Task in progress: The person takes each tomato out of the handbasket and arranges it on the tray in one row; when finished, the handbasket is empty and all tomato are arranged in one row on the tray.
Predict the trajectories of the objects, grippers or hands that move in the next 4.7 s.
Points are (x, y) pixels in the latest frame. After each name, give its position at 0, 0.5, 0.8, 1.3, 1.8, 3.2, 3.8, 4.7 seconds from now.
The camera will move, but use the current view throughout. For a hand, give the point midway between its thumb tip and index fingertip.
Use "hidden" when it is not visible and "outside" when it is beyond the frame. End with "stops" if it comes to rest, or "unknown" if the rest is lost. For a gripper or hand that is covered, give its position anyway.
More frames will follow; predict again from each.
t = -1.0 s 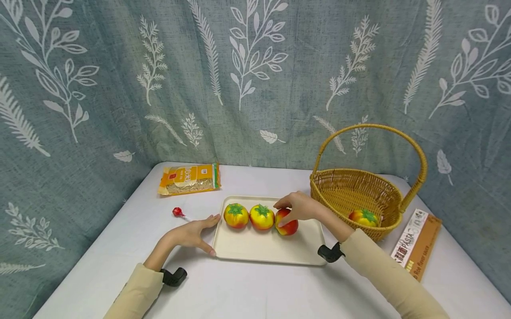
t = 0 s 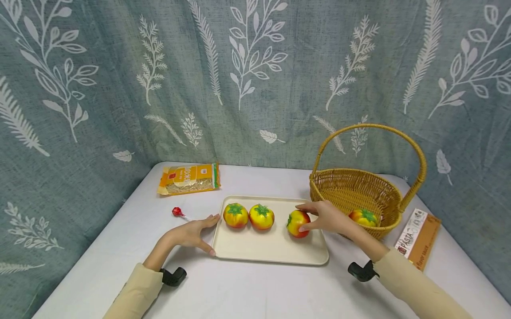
red and yellow tomato: (299, 223) (304, 226) (305, 227) (295, 220) (288, 220) stops
right hand: (302, 216) (310, 219) (312, 221) (304, 216) (297, 217) (304, 210) (326, 204) (358, 212)

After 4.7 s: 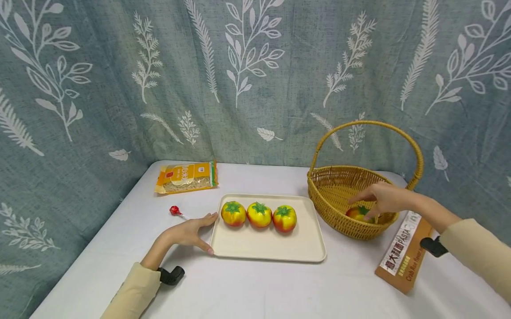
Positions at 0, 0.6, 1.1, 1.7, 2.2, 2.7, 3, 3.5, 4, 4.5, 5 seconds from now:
red and yellow tomato: (359, 215) (359, 215) (360, 213) (359, 203) (351, 197) (332, 205) (323, 213) (313, 221) (311, 221) stops
right hand: (356, 209) (360, 212) (360, 209) (360, 199) (354, 194) (338, 202) (327, 210) (318, 217) (315, 218) (313, 214) (312, 212)

